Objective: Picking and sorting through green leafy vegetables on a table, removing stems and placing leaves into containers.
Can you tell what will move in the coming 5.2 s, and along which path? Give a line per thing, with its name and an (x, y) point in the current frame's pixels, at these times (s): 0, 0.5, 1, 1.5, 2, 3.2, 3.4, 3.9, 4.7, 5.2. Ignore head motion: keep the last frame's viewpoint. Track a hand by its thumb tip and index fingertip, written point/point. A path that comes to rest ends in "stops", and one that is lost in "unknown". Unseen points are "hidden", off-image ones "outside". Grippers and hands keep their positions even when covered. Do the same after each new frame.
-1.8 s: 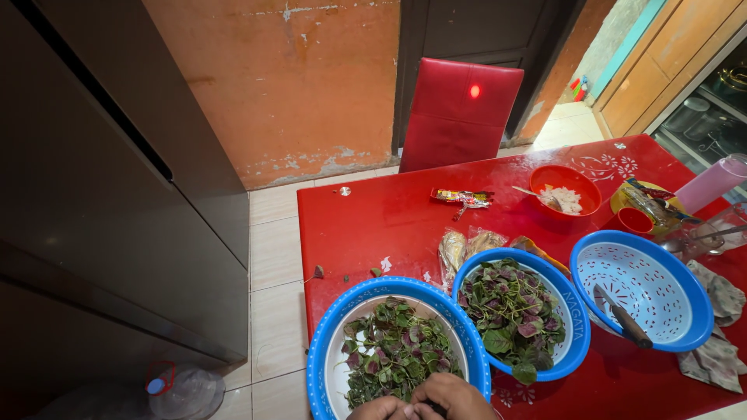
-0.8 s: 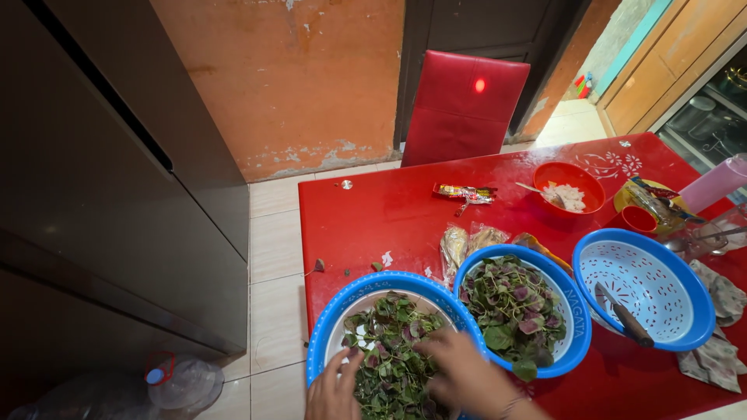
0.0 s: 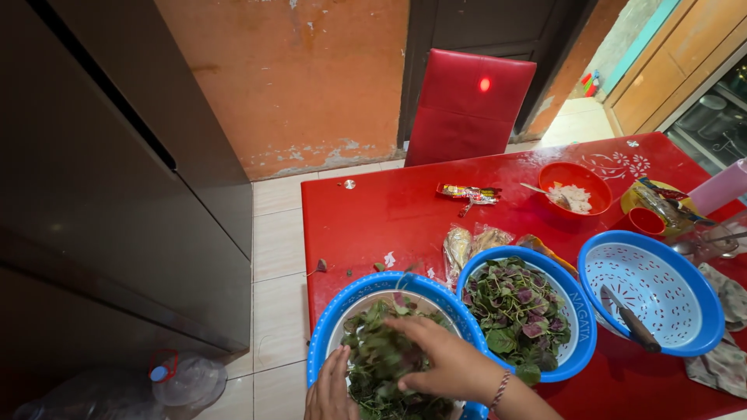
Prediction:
pile of green and purple leaves with stems: (391, 359) (400, 354) (398, 351) (405, 351) (401, 351) (407, 359) (402, 360) (399, 363) (385, 360) (401, 363)
left hand: (340, 396)/(343, 349) (360, 369)/(356, 328) (366, 334)/(366, 330) (385, 317)/(387, 308) (386, 337)/(389, 326) (421, 414)/(412, 349) (370, 388)/(377, 363) (349, 363)/(349, 343) (350, 345)/(348, 325) (364, 390)/(353, 345)
right hand: (402, 384)/(387, 323) (449, 372)/(444, 356) (449, 388)/(441, 379) (442, 393)/(433, 387) (450, 390)/(441, 382) (489, 363)/(479, 355) (503, 363)/(493, 356) (451, 344)/(441, 333) (433, 374)/(427, 354) (452, 354)/(443, 334)

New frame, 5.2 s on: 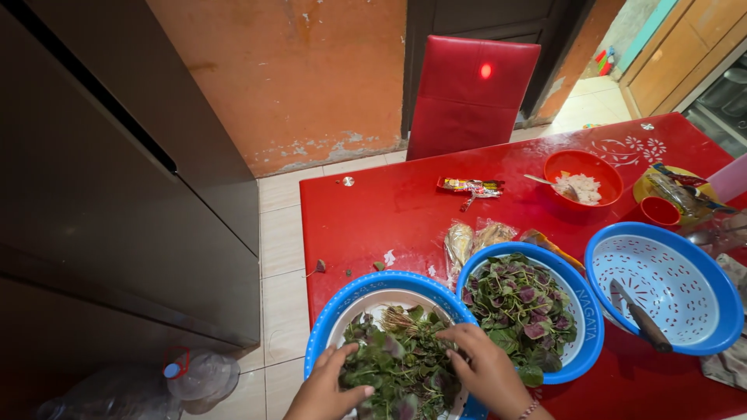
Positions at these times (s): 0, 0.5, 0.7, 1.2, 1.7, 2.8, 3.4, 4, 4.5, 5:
leafy sprig with long green stem: hidden hidden hidden (416, 349) (435, 363) (428, 338) (423, 382) (523, 296) hidden hidden
left hand: (364, 388)/(354, 344) (364, 371)/(363, 364) (377, 352)/(365, 328) (393, 340)/(392, 339) (430, 380)/(422, 364) (421, 382)/(422, 366) (418, 390)/(421, 399) (433, 383)/(438, 379) (480, 330)/(477, 327) (453, 288)/(449, 283)
right hand: (450, 355)/(441, 335) (454, 377)/(431, 354) (449, 380)/(429, 359) (438, 369)/(435, 353) (450, 364)/(444, 370) (457, 354)/(448, 373) (435, 387)/(427, 372) (522, 322)/(521, 311) (507, 349)/(508, 347) (554, 324)/(549, 321)

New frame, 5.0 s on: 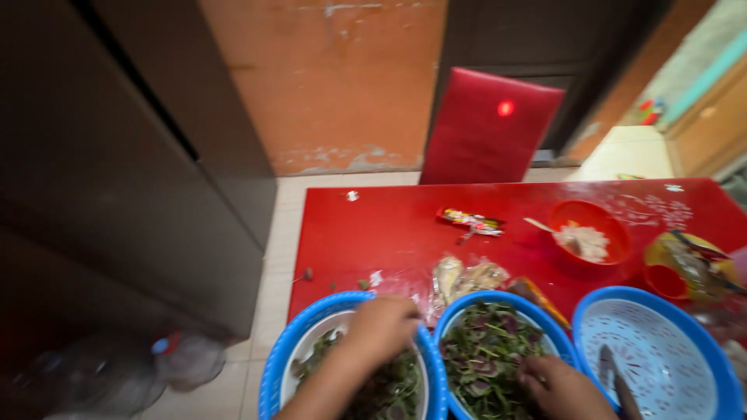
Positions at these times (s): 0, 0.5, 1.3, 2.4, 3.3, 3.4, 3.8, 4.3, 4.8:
sprig with broad green leaves: hidden hidden (357, 396) (383, 382) (370, 385) (363, 408) (365, 413) (458, 352) hidden
left hand: (418, 326)/(416, 320) (360, 415)/(369, 406) (350, 398)/(352, 397) (353, 404)/(352, 387) outside/(379, 412) (378, 419)/(374, 404) outside/(374, 397) outside (324, 372)/(343, 367)
right hand: (524, 385)/(521, 380) (428, 408)/(422, 397) outside/(387, 385) (408, 409)/(403, 402) outside outside/(396, 419) outside/(392, 416) (468, 373)/(469, 362) (353, 353)/(345, 344)

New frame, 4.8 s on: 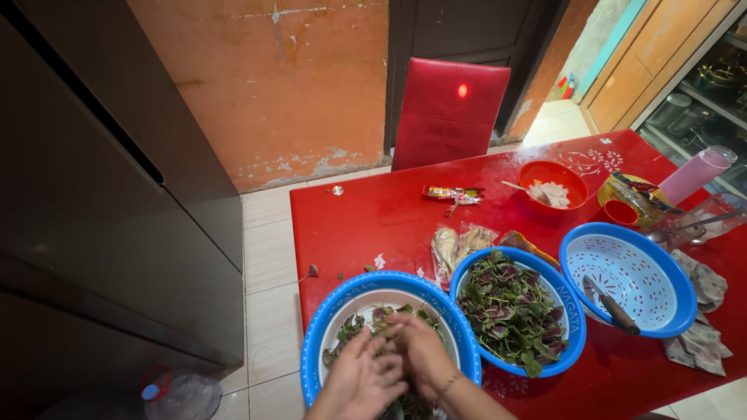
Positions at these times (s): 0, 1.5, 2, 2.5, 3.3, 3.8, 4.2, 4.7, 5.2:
pile of green and purple leaves with stems: (385, 354) (385, 354) (385, 354) (385, 354) (385, 354) (385, 354) (385, 354) (406, 364) (375, 371)
sprig with green and purple leaves: hidden (399, 373) (389, 359) (382, 358) (396, 387) (411, 396) (500, 314) hidden hidden
left hand: (364, 356)/(378, 348) (395, 382)/(396, 374) (399, 373)/(396, 364) (390, 365)/(394, 359) (376, 369)/(378, 367) (407, 395)/(408, 395) (452, 346)/(442, 349) (365, 332)/(367, 318) (314, 399)/(327, 361)
right hand: (393, 327)/(381, 322) (422, 368)/(420, 363) (415, 385)/(416, 387) (416, 379)/(417, 383) (419, 392)/(420, 381) (420, 394)/(419, 384) (516, 316)/(510, 309) (462, 354)/(455, 334) (400, 347)/(394, 338)

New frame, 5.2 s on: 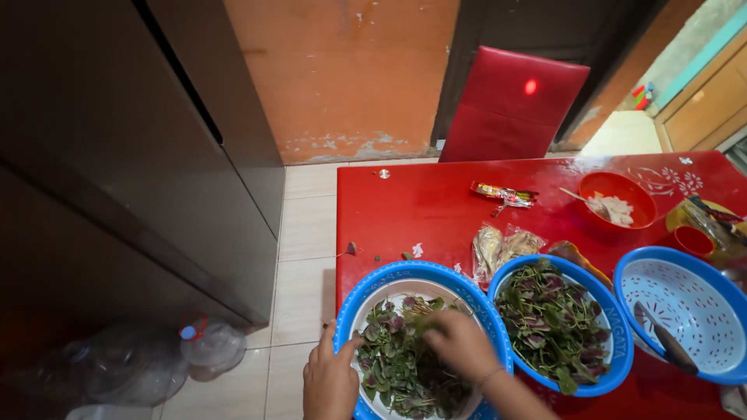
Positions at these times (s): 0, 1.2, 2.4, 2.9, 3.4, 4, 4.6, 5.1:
pile of green and purple leaves with stems: (406, 356) (425, 345) (423, 349) (424, 348) (428, 350) (420, 346) stops
left hand: (343, 372)/(358, 339) (393, 365)/(395, 347) (402, 374)/(408, 354) (394, 376)/(400, 345) (397, 353)/(393, 330) (386, 369)/(396, 366) (420, 389)/(425, 366) (424, 383)/(423, 374)
right hand: (432, 337)/(426, 328) (459, 361)/(455, 323) (453, 369)/(447, 358) (475, 345)/(468, 340) (487, 342)/(489, 317) (461, 365)/(463, 329) (439, 382)/(435, 367) (453, 374)/(451, 362)

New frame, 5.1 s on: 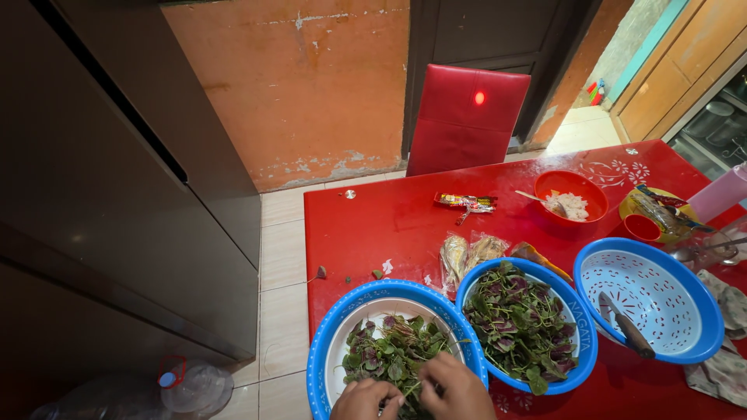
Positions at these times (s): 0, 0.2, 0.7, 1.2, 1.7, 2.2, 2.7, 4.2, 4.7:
left hand: (397, 402)/(396, 392) (401, 409)/(397, 406) (411, 404)/(409, 409) (408, 409)/(396, 383) (344, 400)/(346, 350) (339, 399)/(331, 346) (345, 398)/(340, 347) (411, 380)/(408, 364) (394, 384)/(396, 376)
right hand: (425, 389)/(422, 377) (444, 368)/(443, 366) (420, 402)/(422, 394) (428, 403)/(424, 393) (430, 360)/(420, 323) (420, 386)/(410, 388) (388, 337)/(386, 322) (417, 363)/(411, 354) (433, 353)/(411, 352)

